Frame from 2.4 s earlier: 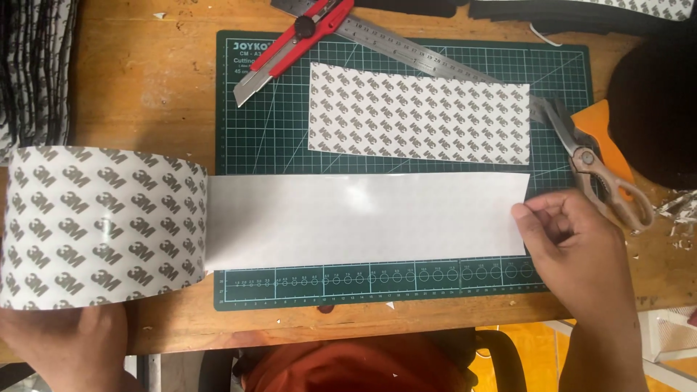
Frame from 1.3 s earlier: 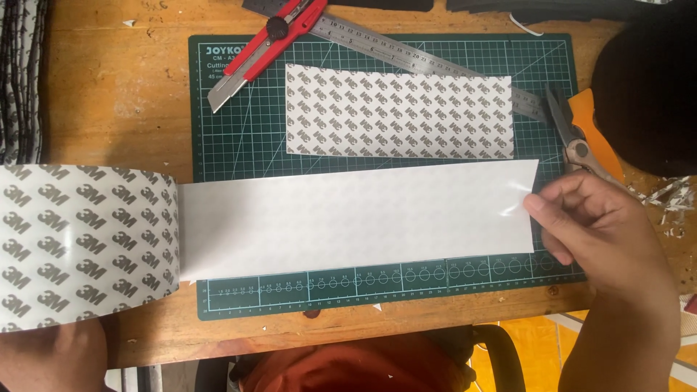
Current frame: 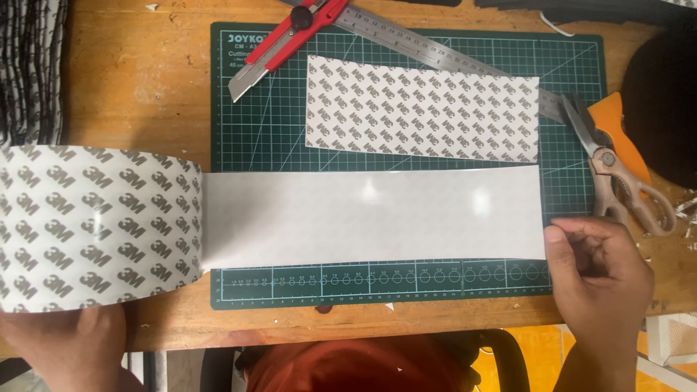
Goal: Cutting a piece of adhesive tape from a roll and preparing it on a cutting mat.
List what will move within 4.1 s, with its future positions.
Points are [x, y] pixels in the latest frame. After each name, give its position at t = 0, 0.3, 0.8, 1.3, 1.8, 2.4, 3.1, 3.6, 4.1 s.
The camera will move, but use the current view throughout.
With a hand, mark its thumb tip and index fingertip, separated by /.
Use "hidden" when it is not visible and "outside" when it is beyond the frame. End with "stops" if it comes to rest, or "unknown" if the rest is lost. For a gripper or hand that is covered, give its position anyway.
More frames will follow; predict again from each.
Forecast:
roll of 3M double-sided tape: [96, 226] [103, 224] [103, 225] [105, 230] [104, 226] [127, 216] [125, 215] [118, 221] [120, 220]
left hand: [96, 274]/[62, 243] [98, 270]/[26, 239] [91, 275]/[29, 235] [85, 259]/[60, 240] [99, 270]/[38, 234] [97, 266]/[46, 229] [102, 268]/[57, 233] [101, 280]/[51, 239] [103, 272]/[55, 233]
right hand: [552, 234]/[558, 227] [553, 231]/[559, 227] [557, 229]/[561, 227] [550, 215]/[546, 222] [547, 211]/[543, 218] [562, 206]/[560, 218] [555, 210]/[558, 217] [550, 213]/[551, 220] [562, 217]/[556, 226]

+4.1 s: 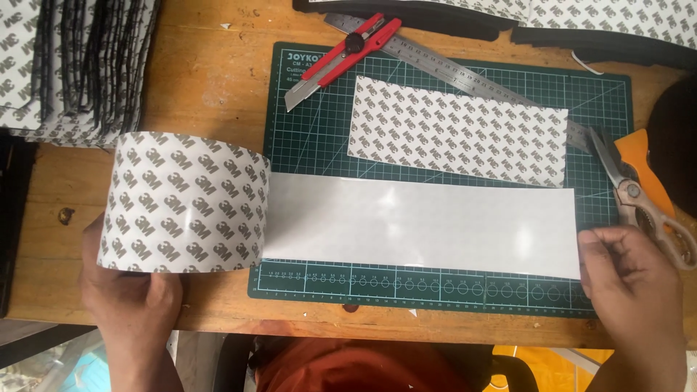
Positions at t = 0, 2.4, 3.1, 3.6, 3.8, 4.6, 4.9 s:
roll of 3M double-sided tape: [185, 204] [201, 207] stops
cut piece of 3M tape: [457, 134] [457, 134] [461, 132] [469, 132] [471, 140] [504, 125] [505, 125]
left hand: [158, 250]/[123, 212] [140, 337]/[140, 344] [413, 140]/[356, 101] [377, 130]/[348, 98] [382, 138]/[369, 109] [417, 156]/[409, 128] [421, 156]/[419, 150]
right hand: [584, 238]/[577, 247] [539, 121]/[582, 83] [532, 123]/[567, 89] [539, 116]/[567, 87] [540, 112]/[564, 90] [438, 174]/[439, 150] [444, 174]/[441, 154]

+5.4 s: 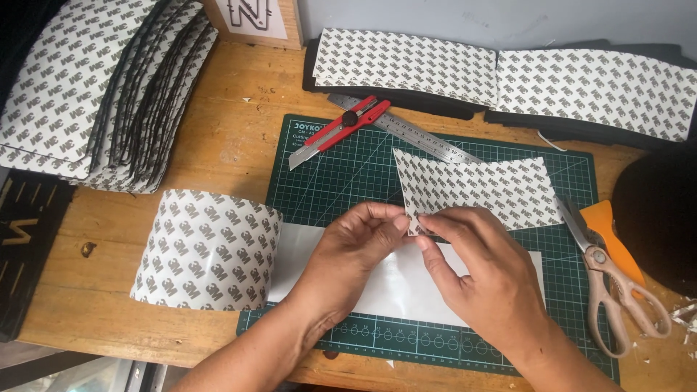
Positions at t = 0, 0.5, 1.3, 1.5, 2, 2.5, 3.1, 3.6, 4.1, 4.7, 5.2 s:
cut piece of 3M tape: [475, 194] [478, 194] [469, 185] [466, 184] [463, 181] [456, 177] [453, 175] stops
left hand: [405, 224]/[405, 215] [411, 229]/[413, 222] [414, 233]/[421, 231] [416, 234]/[420, 232] [420, 235]/[424, 234] [413, 229]/[421, 234] [418, 232]/[425, 232] [424, 237]/[428, 234] [422, 237]/[426, 236] [422, 240]/[424, 238] [423, 240]/[424, 243]
right hand: [422, 245]/[424, 217] [424, 243]/[424, 220] [434, 249]/[431, 224] [433, 250]/[429, 227] [440, 250]/[433, 229] [435, 252]/[431, 234] [438, 249]/[433, 230] [440, 249]/[435, 225] [442, 250]/[436, 229] [440, 251]/[433, 234] [436, 252]/[436, 233]

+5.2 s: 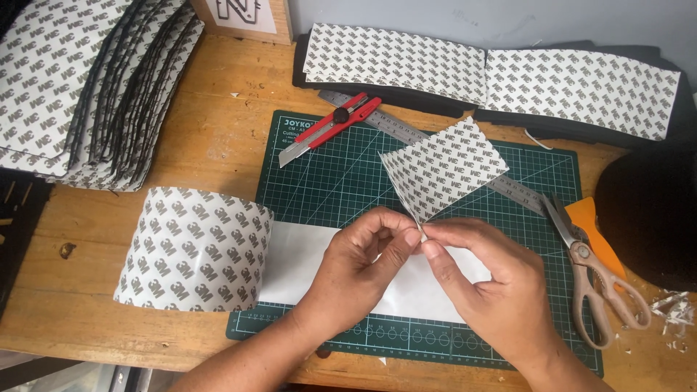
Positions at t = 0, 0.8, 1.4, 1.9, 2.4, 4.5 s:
cut piece of 3M tape: [443, 169] [443, 167] [429, 185] [407, 167] [428, 150] [396, 162]
white tape backing paper: hidden [433, 221] [448, 188] [483, 132] [644, 103] outside
left hand: [415, 238]/[416, 240] [416, 240]/[417, 243] [404, 238]/[408, 233] [374, 218]/[374, 227] [343, 208]/[343, 220] [372, 226]/[370, 221]
right hand: [428, 249]/[428, 231] [447, 229]/[443, 222] [479, 191]/[473, 196] [541, 139]/[536, 140] outside outside

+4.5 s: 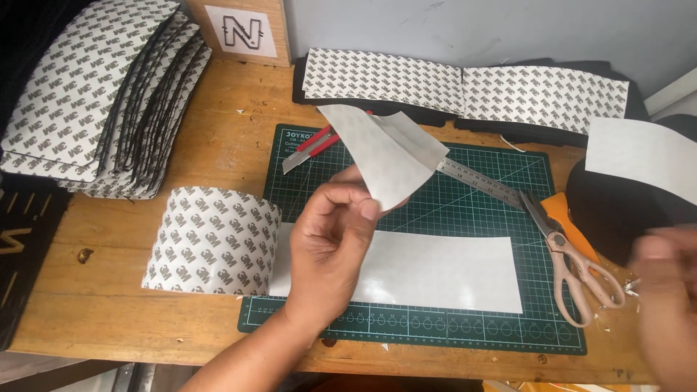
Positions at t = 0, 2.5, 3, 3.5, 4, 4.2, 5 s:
cut piece of 3M tape: [388, 155] [509, 185] [443, 244] [430, 247] [419, 258] [420, 258] [414, 265]
left hand: [370, 209]/[368, 206] [360, 210]/[355, 210] [336, 260]/[327, 263] [328, 264]/[324, 264] [323, 272]/[320, 277] [329, 271]/[325, 278] [328, 277]/[322, 280]
right hand: [648, 238]/[647, 237] [654, 239]/[663, 261] [556, 278]/[557, 277] [536, 288]/[540, 281] [524, 298]/[526, 292] [522, 297]/[526, 294] [515, 303]/[517, 297]

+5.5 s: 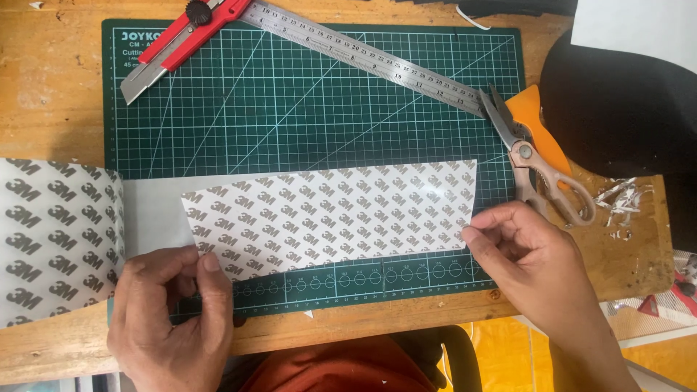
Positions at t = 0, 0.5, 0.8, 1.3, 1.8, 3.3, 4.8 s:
right hand: [468, 238]/[470, 233] [468, 240]/[472, 235] [466, 242]/[470, 236] [469, 249]/[469, 236] stops

